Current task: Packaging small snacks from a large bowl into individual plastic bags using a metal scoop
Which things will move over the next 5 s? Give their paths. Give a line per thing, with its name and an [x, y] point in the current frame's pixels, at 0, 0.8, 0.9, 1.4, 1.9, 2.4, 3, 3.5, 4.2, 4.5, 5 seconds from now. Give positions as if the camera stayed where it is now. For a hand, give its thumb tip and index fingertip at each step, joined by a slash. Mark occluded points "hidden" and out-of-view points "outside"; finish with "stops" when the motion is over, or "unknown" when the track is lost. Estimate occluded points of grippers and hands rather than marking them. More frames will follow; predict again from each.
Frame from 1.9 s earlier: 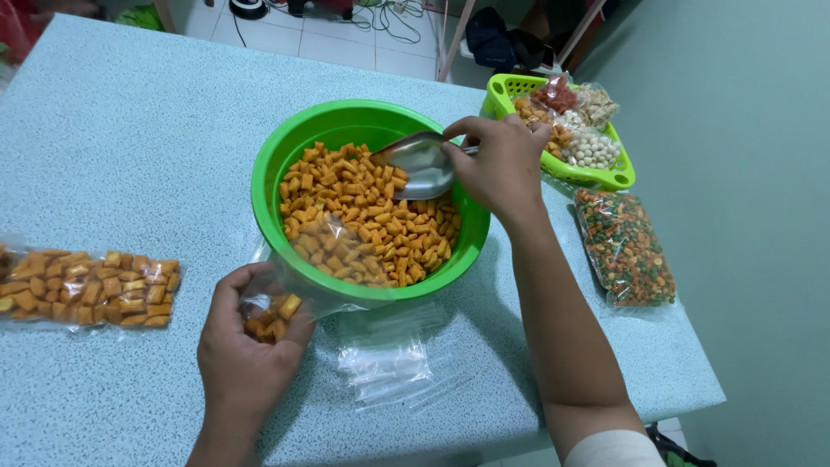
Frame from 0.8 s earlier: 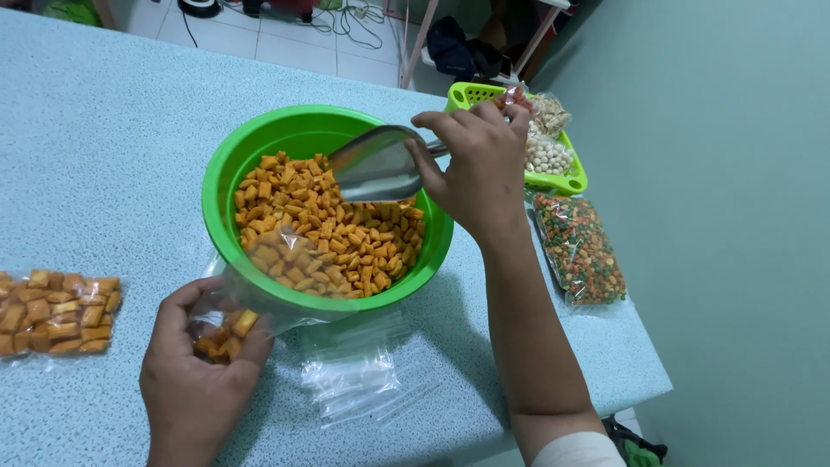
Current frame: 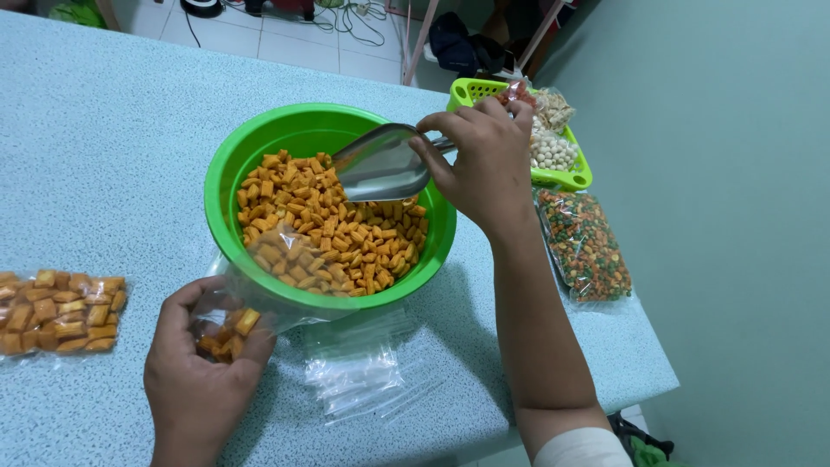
metal scoop: [390, 162] [369, 173] [381, 163] [378, 173] [374, 206] [393, 183] [379, 209] [377, 193] stops
small clear plastic bag partly filled with orange snacks: [258, 294] [258, 293] [256, 289] [260, 292] [264, 289] [262, 272] [258, 277] [259, 279] [264, 288] stops
left hand: [273, 321]/[223, 284] [272, 322]/[226, 284] [270, 319]/[224, 281] [274, 320]/[226, 285] [275, 321]/[229, 284] [271, 318]/[231, 289] [285, 321]/[230, 316] [280, 321]/[228, 316] [272, 332]/[235, 310] stops
right hand: [410, 141]/[421, 129] [397, 170]/[391, 145] [408, 160]/[402, 136] [397, 166]/[392, 145] [394, 194]/[387, 170] [430, 167]/[423, 154] [405, 190]/[407, 186] [308, 245]/[311, 221] [303, 299]/[309, 281] [309, 301]/[295, 277] [394, 177]/[383, 151]

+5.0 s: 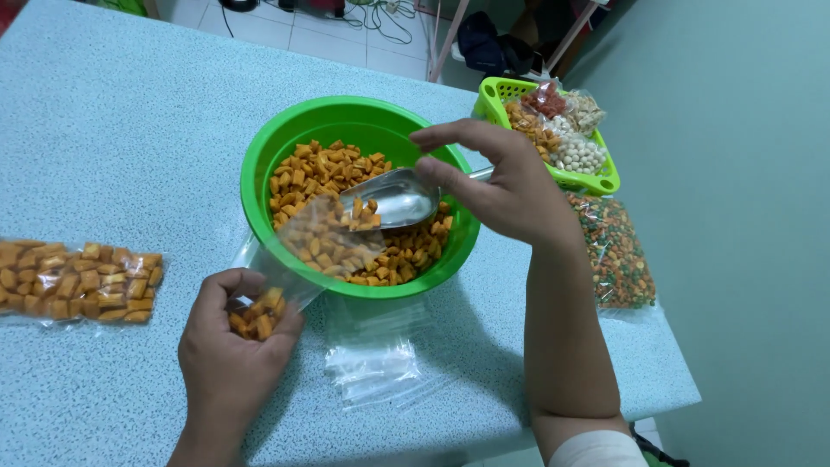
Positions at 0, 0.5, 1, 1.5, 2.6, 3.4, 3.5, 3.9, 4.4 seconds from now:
metal scoop: [399, 198] [396, 192] [408, 166] [429, 172] [416, 183] [406, 173] [408, 171] [412, 160] [386, 187]
right hand: [423, 166]/[413, 141] [422, 172]/[450, 155] [446, 155]/[453, 153] [473, 161]/[481, 148] [459, 176]/[482, 155] [451, 166]/[477, 143] [457, 161]/[477, 144] [449, 151]/[466, 141] [405, 179]/[402, 166]

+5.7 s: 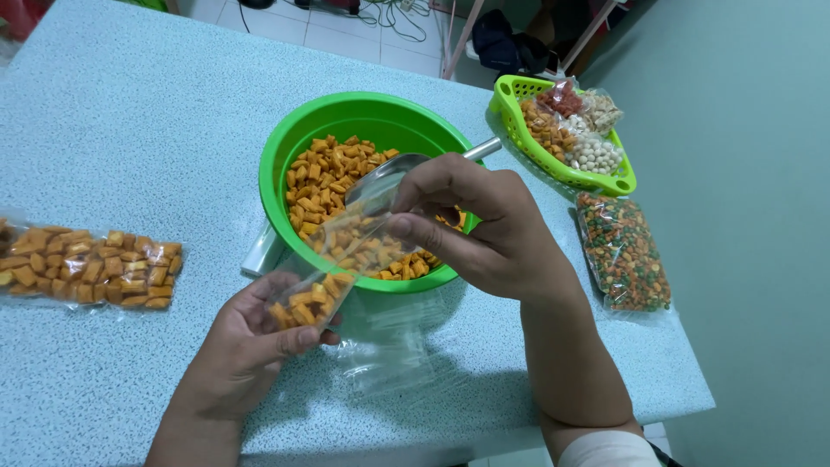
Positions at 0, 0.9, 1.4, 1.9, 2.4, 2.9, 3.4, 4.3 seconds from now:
metal scoop: [393, 179] [393, 179] [393, 179] [393, 179] [393, 179] [393, 179] [393, 179] [415, 169]
small clear plastic bag partly filled with orange snacks: [335, 262] [325, 263] [322, 265] [325, 270] [334, 275] [307, 279] [311, 272] [309, 270]
left hand: [314, 341]/[303, 291] [258, 273]/[300, 269] [253, 270]/[295, 268] [274, 291]/[284, 263] [349, 324]/[299, 271] [314, 321]/[287, 290] [316, 324]/[282, 289] [308, 315]/[273, 280]
right hand: [396, 227]/[400, 212] [385, 265]/[377, 238] [381, 261]/[376, 221] [380, 266]/[370, 250] [346, 274]/[340, 253] [328, 288]/[322, 266] [435, 168]/[432, 141] [443, 153]/[458, 144]

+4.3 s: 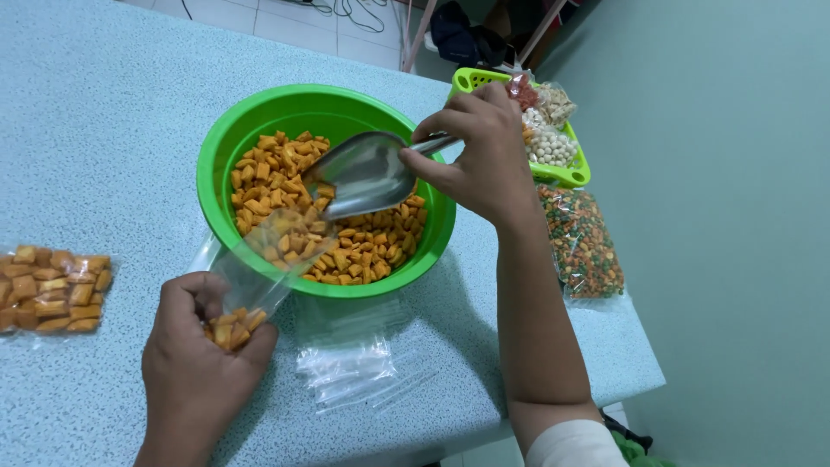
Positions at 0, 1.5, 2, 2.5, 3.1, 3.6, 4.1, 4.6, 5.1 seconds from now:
metal scoop: [368, 173] [372, 142] [379, 129] [383, 161] [384, 167] [388, 149] [379, 174] [382, 183] [390, 159]
small clear plastic bag partly filled with orange snacks: [262, 280] [264, 276] [264, 276] [265, 277] [262, 275] [267, 278] [280, 295] stops
left hand: [263, 330]/[221, 294] [265, 330]/[215, 278] [266, 329]/[214, 278] [264, 329]/[224, 250] [259, 330]/[209, 249] [260, 327]/[212, 249] [273, 336]/[216, 253] [272, 334]/[213, 250] [269, 331]/[236, 269]
right hand: [401, 152]/[416, 143] [413, 127]/[425, 119] [412, 122]/[427, 111] [404, 144]/[415, 138] [419, 149]/[426, 143] [426, 134]/[443, 123] [396, 156]/[409, 147] [405, 162]/[414, 158] [416, 143]/[432, 132]

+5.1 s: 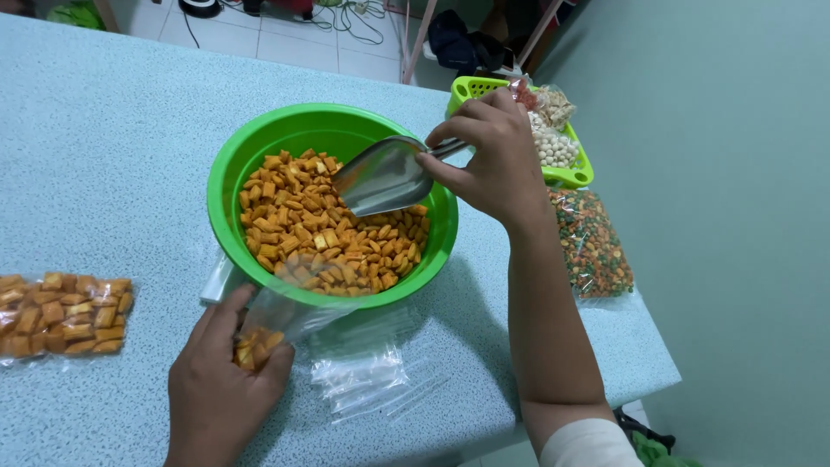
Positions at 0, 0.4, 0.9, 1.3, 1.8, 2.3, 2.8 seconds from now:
metal scoop: [390, 175] [379, 170] [377, 198] [376, 193] [370, 199] [390, 182] [431, 209]
left hand: [283, 347]/[248, 288] [282, 353]/[249, 294] [292, 357]/[267, 306] [279, 346]/[240, 292] [281, 350]/[237, 277] [278, 345]/[234, 281] [279, 347]/[248, 288]
right hand: [415, 156]/[430, 145] [414, 148]/[427, 138] [398, 177]/[408, 166] [402, 169]/[411, 160] [395, 179]/[404, 168] [418, 162]/[428, 156] [459, 199]/[461, 176]

